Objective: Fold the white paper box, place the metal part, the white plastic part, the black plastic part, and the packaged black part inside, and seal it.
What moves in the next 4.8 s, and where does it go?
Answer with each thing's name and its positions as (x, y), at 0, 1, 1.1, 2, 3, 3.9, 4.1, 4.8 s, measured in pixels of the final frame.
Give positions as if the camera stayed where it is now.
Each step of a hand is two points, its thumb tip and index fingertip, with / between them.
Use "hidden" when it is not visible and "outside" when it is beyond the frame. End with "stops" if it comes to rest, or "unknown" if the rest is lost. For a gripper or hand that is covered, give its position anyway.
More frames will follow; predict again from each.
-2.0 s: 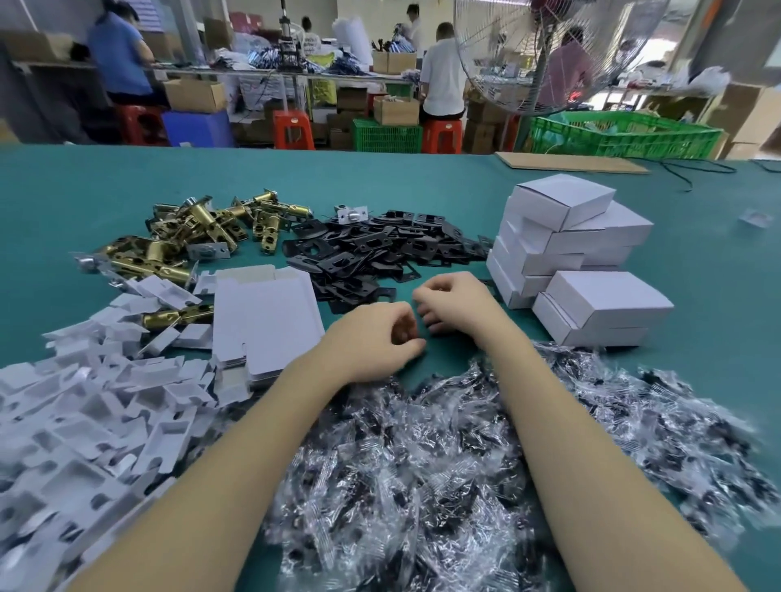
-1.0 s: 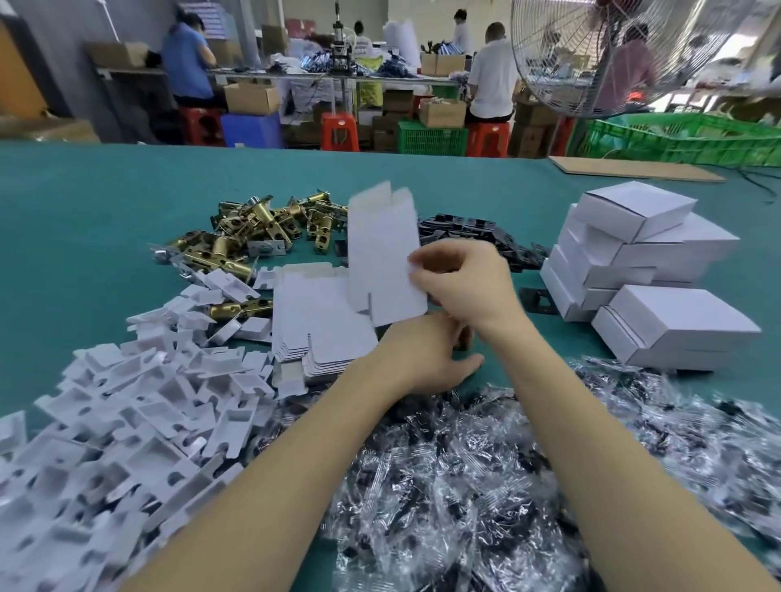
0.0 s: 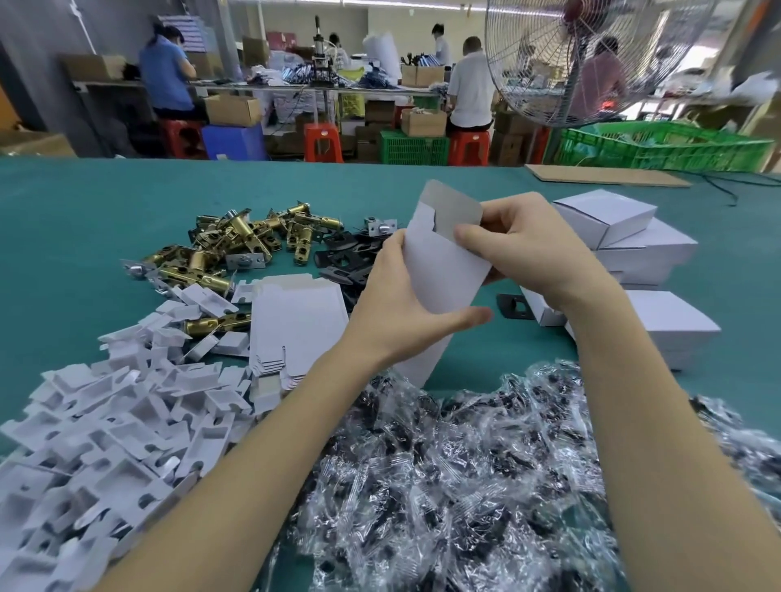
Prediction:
white paper box: (437, 278) (430, 282) (437, 283) (426, 270) (417, 289) (457, 287) stops
left hand: (486, 308)/(413, 228) (445, 284)/(435, 247) (429, 287)/(432, 253) (412, 270)/(394, 235) (397, 225)/(397, 224) (399, 230)/(406, 222) (401, 229)/(413, 222) (411, 240)/(420, 221)
right hand: (465, 235)/(453, 249) (441, 274)/(443, 255) (450, 278)/(445, 257) (443, 246)/(454, 203) (439, 262)/(442, 234) (448, 222)/(448, 213) (452, 219)/(451, 213) (462, 217)/(450, 199)

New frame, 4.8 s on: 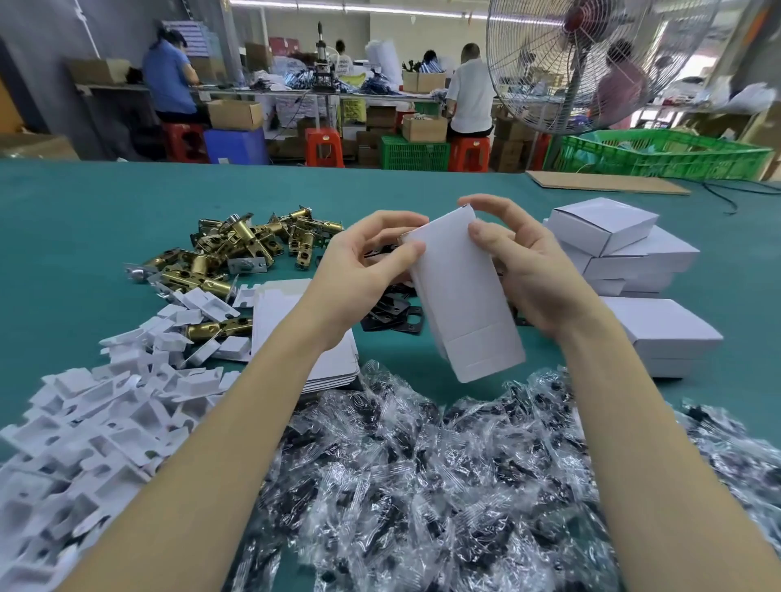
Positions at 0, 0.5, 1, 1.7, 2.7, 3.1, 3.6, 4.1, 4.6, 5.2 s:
white paper box: (464, 293) (456, 317) (446, 259) (424, 293) (422, 290) (422, 288) (427, 287) (424, 290) stops
brass door latch: hidden hidden hidden hidden hidden (345, 190) (426, 170) (442, 206) (439, 223) (428, 228)
left hand: (416, 246)/(425, 227) (413, 253)/(424, 245) (395, 270)/(412, 275) (411, 301)/(404, 277) (301, 247)/(302, 242) (336, 158)/(339, 152) (434, 107)/(439, 102) (423, 181)/(447, 172) (423, 189)/(434, 186) (421, 200)/(447, 206)
right hand: (467, 224)/(456, 206) (465, 242)/(454, 236) (433, 281)/(436, 282) (419, 329)/(423, 299) (414, 321)/(420, 307) (414, 320)/(420, 308) (419, 321)/(425, 295) (419, 321)/(425, 299) (418, 326)/(421, 298) (419, 326)/(419, 296)

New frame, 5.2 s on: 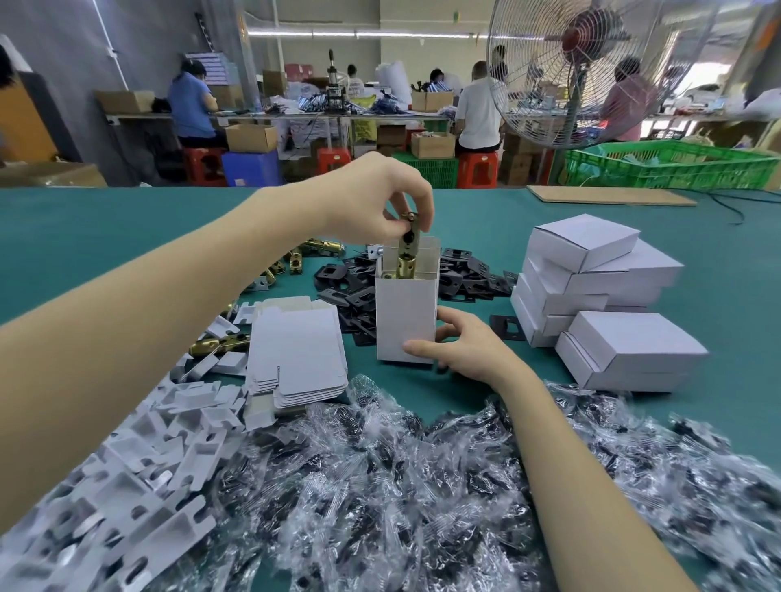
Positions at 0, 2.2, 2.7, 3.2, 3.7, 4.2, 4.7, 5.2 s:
white paper box: (406, 311) hidden hidden (419, 314) (421, 309) (418, 310) (400, 294) (408, 296)
white plastic part: hidden hidden hidden (331, 254) (420, 266) hidden hidden hidden
black strike plate: (508, 327) (508, 327) (508, 327) (508, 327) (508, 327) (508, 327) (486, 328) (464, 330)
right hand: (405, 342)/(406, 313) (264, 321)/(255, 323) (225, 345)/(208, 347) (342, 251)/(338, 256) (430, 252)/(421, 253) (434, 265)/(411, 274) (473, 344)/(482, 335) (452, 329)/(470, 314)

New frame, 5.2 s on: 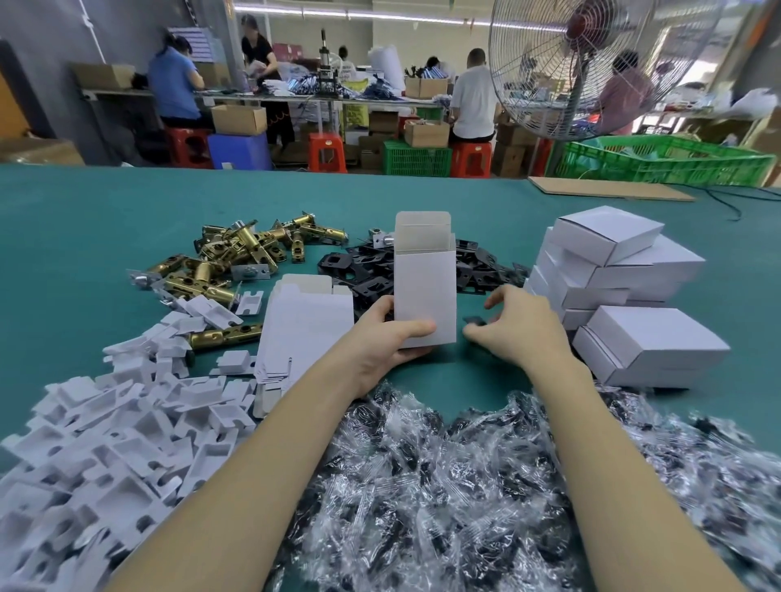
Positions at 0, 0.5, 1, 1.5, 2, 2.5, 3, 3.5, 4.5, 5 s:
white paper box: (425, 287) (439, 293) (437, 301) (440, 303) (438, 301) (438, 304) (419, 279) (420, 279) (429, 303) (430, 300)
black strike plate: (477, 322) (487, 214) (441, 255) (448, 272) (443, 267) hidden hidden hidden hidden hidden
left hand: (435, 325)/(420, 301) (439, 339)/(430, 309) (437, 344)/(430, 310) (440, 348)/(432, 312) (438, 345)/(432, 312) (439, 345)/(433, 311) (433, 330)/(425, 301) (441, 334)/(435, 316) (439, 344)/(440, 322) (434, 340)/(444, 317)
right hand: (468, 322)/(486, 307) (498, 217)/(511, 198) (452, 243)/(445, 246) (456, 267)/(450, 269) (467, 262)/(454, 263) (475, 275)/(442, 281) (406, 414)/(414, 396) (433, 311)/(431, 315) (452, 285)/(404, 280) (465, 245)/(425, 268)

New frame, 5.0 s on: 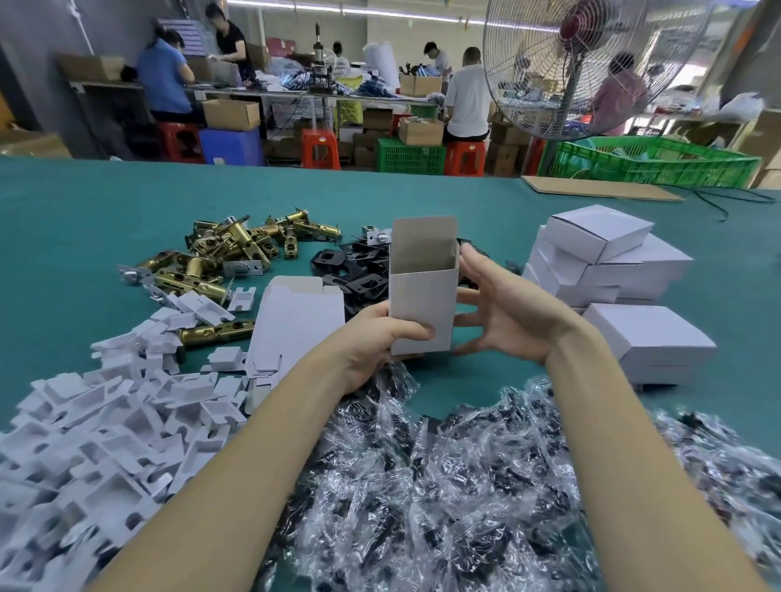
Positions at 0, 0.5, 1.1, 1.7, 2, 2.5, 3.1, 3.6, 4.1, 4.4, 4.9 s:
white paper box: (423, 297) (429, 302) (431, 307) (431, 312) (434, 313) (432, 312) (430, 312) (428, 311) (426, 303) (426, 301) (409, 308)
left hand: (428, 337)/(438, 314) (403, 252)/(451, 285) (411, 250)/(443, 282) (428, 268)/(450, 293) (443, 305)/(450, 304) (444, 307)/(449, 303) (448, 321)/(442, 308) (443, 321)/(443, 308) (444, 323)/(442, 293) (427, 276)/(434, 280) (416, 268)/(423, 280)
right hand: (458, 242)/(419, 265) (446, 265)/(430, 279) (441, 238)/(429, 245) (440, 275)/(423, 250) (445, 272)/(423, 248) (441, 259)/(425, 246) (444, 264)/(419, 253) (437, 274)/(410, 252) (441, 252)/(412, 244) (440, 252)/(416, 242) (420, 254)/(393, 246)

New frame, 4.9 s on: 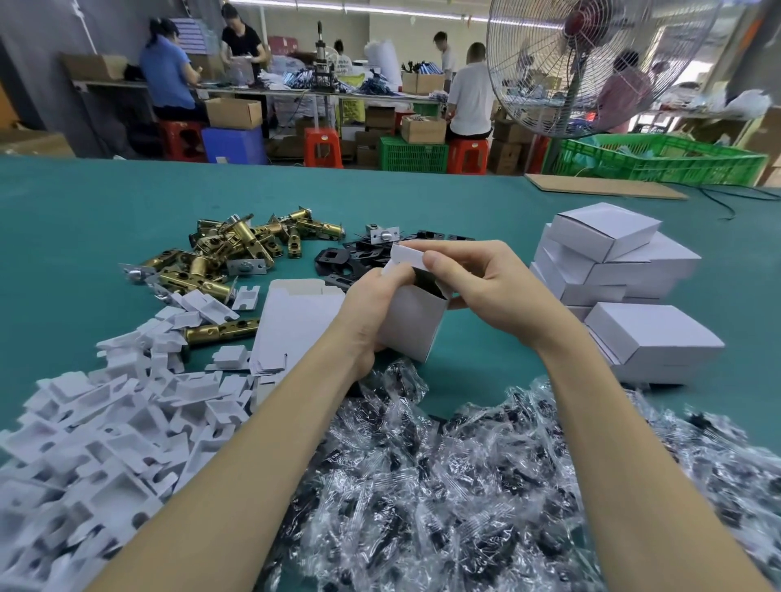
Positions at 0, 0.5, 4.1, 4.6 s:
white paper box: (415, 308) (410, 310) (665, 314) (665, 314)
left hand: (422, 266)/(429, 279) (418, 267)/(433, 281) (445, 344)/(433, 345) unknown

